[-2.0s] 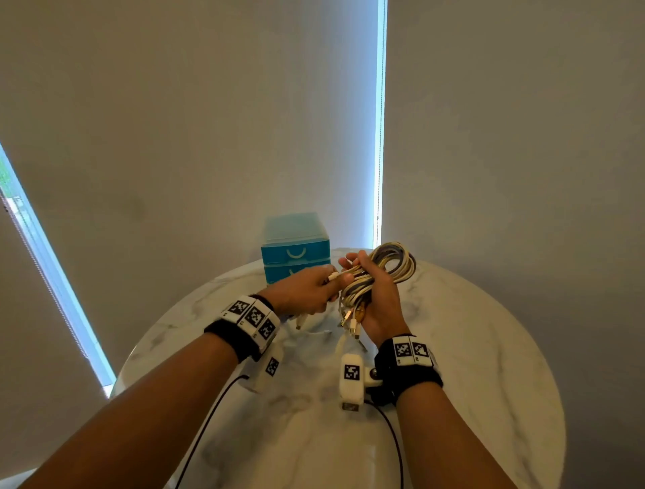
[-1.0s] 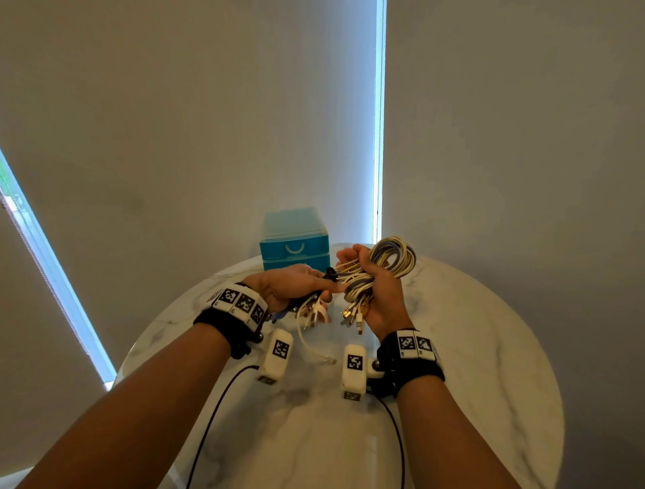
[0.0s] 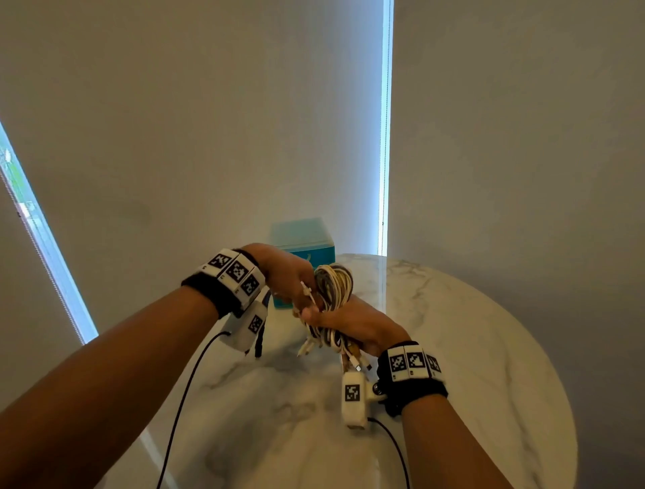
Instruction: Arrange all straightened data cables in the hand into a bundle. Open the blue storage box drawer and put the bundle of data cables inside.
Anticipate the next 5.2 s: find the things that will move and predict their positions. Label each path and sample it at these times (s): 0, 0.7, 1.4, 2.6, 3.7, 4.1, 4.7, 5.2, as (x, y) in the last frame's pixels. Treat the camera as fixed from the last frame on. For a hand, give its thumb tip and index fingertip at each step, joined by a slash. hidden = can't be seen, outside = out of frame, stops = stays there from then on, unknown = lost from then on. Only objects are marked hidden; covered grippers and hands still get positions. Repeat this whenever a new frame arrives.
bundle of data cables: (331, 308) (347, 303) (355, 303) (358, 303) (339, 304) (339, 304) (366, 287) (357, 325)
blue plastic drawer: (307, 254) (307, 254) (307, 254) (307, 254) (308, 249) (311, 266) (309, 271) (295, 273)
blue storage box with translucent frame: (302, 256) (302, 256) (302, 256) (302, 256) (302, 256) (304, 256) (299, 249) (275, 257)
left hand: (312, 305)/(312, 302) (342, 280)/(337, 266) (354, 264)/(351, 257) (354, 276)/(347, 271) (304, 273)/(301, 261) (295, 248)/(284, 255) (277, 268)/(269, 245) (278, 267)/(273, 258)
right hand: (297, 310)/(303, 294) (322, 304)/(325, 306) (328, 300)/(332, 302) (328, 293)/(326, 293) (332, 282)/(326, 278) (340, 283)/(330, 285) (347, 275)/(336, 283) (360, 296)/(349, 291)

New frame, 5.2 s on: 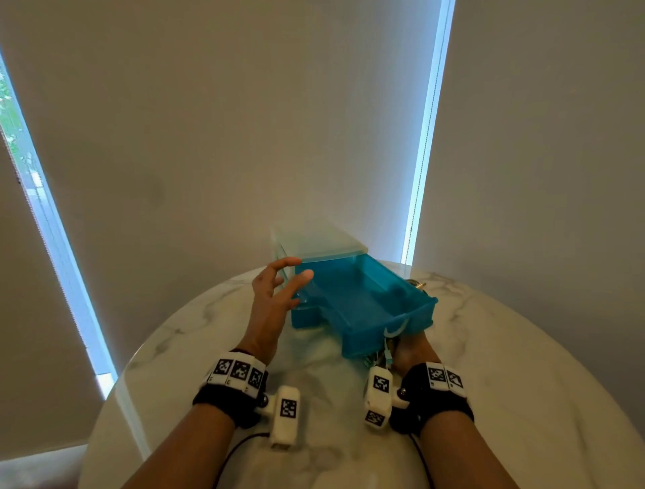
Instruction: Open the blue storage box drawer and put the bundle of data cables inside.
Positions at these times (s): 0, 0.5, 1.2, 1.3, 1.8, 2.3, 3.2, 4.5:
bundle of data cables: (388, 348) (456, 285) (346, 269) (345, 273) (355, 287) stops
blue plastic drawer: (363, 300) (357, 306) (345, 313) (343, 317) (350, 320) (358, 320) (362, 315) (356, 310)
left hand: (306, 272)/(299, 260) (313, 281)/(311, 259) (319, 274)/(304, 253) (314, 271)/(304, 252) (323, 271)/(324, 280) (311, 255)/(334, 275) (334, 278)/(334, 290) (326, 274)/(340, 294)
right hand: (393, 313)/(382, 307) (425, 273)/(425, 281) (346, 295)/(363, 283) (351, 298)/(366, 283) (336, 292)/(355, 289) (324, 287)/(351, 302) (370, 256)/(376, 254) (337, 274)/(352, 269)

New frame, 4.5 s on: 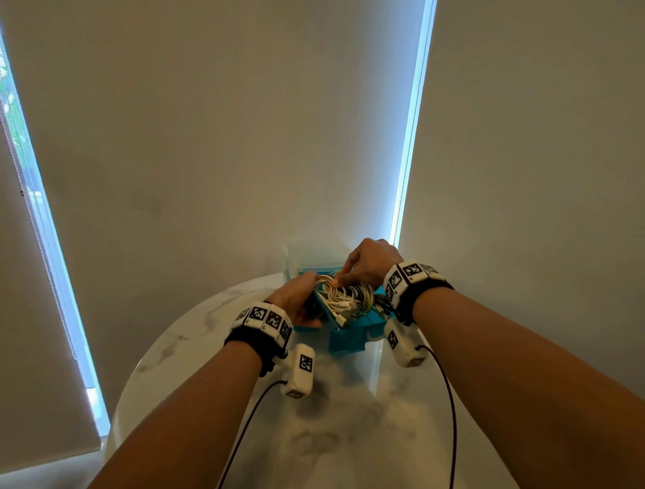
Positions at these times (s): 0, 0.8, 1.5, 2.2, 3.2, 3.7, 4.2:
bundle of data cables: (345, 297) (337, 296) (324, 287) (331, 279) (323, 267) (332, 268) hidden
blue plastic drawer: (349, 314) (353, 313) (333, 304) (327, 293) (325, 281) (326, 279) (330, 269)
blue storage box with translucent frame: (316, 268) (324, 274) (325, 284) (325, 290) (325, 284) (326, 286) (327, 278)
left hand: (321, 282)/(333, 301) (319, 281)/(290, 271) (315, 260)/(316, 255) (328, 273)/(316, 254) (333, 275)/(317, 253) (328, 278)/(316, 253) (315, 252)/(314, 252)
right hand: (331, 282)/(344, 278) (338, 288)/(326, 275) (331, 324)/(320, 279) (331, 313)/(351, 285) (328, 293)/(343, 271) (327, 292)/(326, 265) (352, 342)/(362, 349)

